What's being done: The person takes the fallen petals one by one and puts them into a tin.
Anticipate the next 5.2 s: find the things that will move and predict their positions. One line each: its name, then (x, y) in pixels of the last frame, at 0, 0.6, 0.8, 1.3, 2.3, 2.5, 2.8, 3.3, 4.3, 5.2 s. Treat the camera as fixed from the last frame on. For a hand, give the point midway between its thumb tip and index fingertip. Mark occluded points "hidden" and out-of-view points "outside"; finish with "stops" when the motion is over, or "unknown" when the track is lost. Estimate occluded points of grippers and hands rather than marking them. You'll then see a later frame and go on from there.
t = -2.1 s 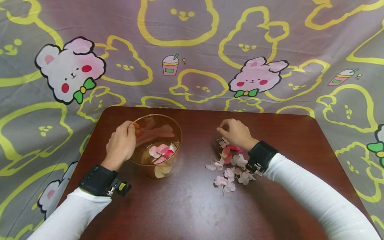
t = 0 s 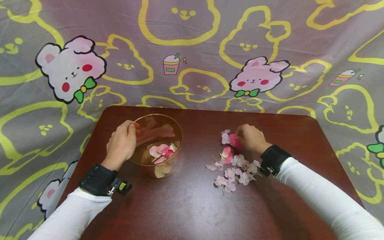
bright pink petal: (233, 139) (228, 134) (225, 132) (217, 131) (179, 137) (175, 140) (169, 147) hidden hidden hidden
right hand: (226, 136) (222, 133) (218, 131) (210, 129) (176, 135) (171, 138) (165, 140) (175, 135) (213, 129) (231, 138)

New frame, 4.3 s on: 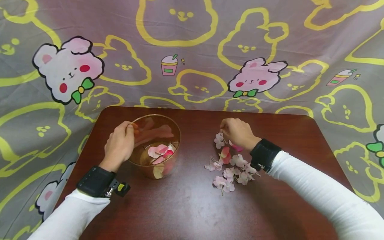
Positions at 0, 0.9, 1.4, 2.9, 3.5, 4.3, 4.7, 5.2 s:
light pink round petal: (233, 142) (233, 142) (233, 141) (210, 134) (195, 136) (178, 140) hidden hidden
right hand: (212, 130) (229, 138) (229, 139) (207, 132) (194, 133) (176, 136) (171, 139) (180, 138)

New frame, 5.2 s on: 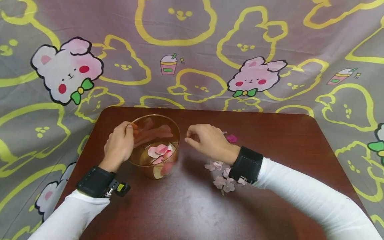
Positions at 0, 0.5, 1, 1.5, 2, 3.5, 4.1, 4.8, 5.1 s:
small pale pink petal: hidden hidden hidden hidden hidden (213, 149) (200, 144) (181, 139) (174, 140)
right hand: (179, 138) (195, 136) (209, 142) (214, 151) (214, 154) (204, 148) (191, 144) (174, 139) (167, 139)

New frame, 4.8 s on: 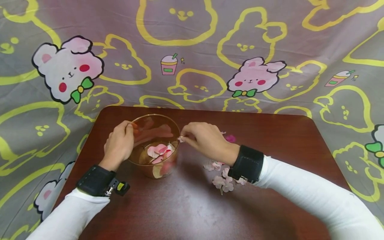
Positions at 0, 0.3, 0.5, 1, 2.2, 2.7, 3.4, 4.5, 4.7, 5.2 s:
small pale pink petal: (181, 139) (174, 140) (172, 140) hidden hidden hidden hidden hidden hidden hidden
coral pink and cream petal: (223, 158) (223, 158) (223, 158) (223, 158) (223, 158) (223, 158) (223, 158) (216, 148) (213, 146) (208, 144)
right hand: (174, 138) (167, 138) (165, 139) (167, 137) (206, 140) (214, 150) (215, 154) (209, 146) (207, 144) (203, 142)

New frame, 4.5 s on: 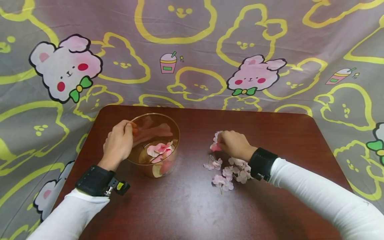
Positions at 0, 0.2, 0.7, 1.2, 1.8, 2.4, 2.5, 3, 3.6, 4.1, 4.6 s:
coral pink and cream petal: (215, 147) (213, 145) (208, 143) (203, 136) (187, 136) (176, 141) (174, 141) (167, 147) hidden hidden hidden
right hand: (209, 145) (207, 143) (203, 141) (198, 135) (185, 133) (171, 136) (170, 137) (165, 140) (174, 134) (192, 130) (210, 128)

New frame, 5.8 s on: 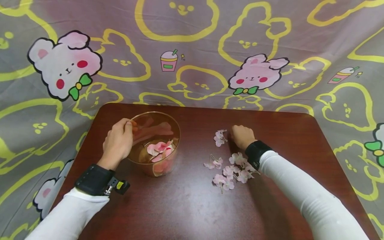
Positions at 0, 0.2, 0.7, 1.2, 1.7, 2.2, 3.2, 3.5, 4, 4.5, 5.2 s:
dark magenta petal: hidden hidden hidden (218, 133) (198, 135) (180, 134) (154, 139) stops
right hand: (225, 137) (225, 135) (221, 128) (209, 130) (189, 134) (172, 132) (164, 136) (166, 133) (184, 128) (214, 134) (239, 162)

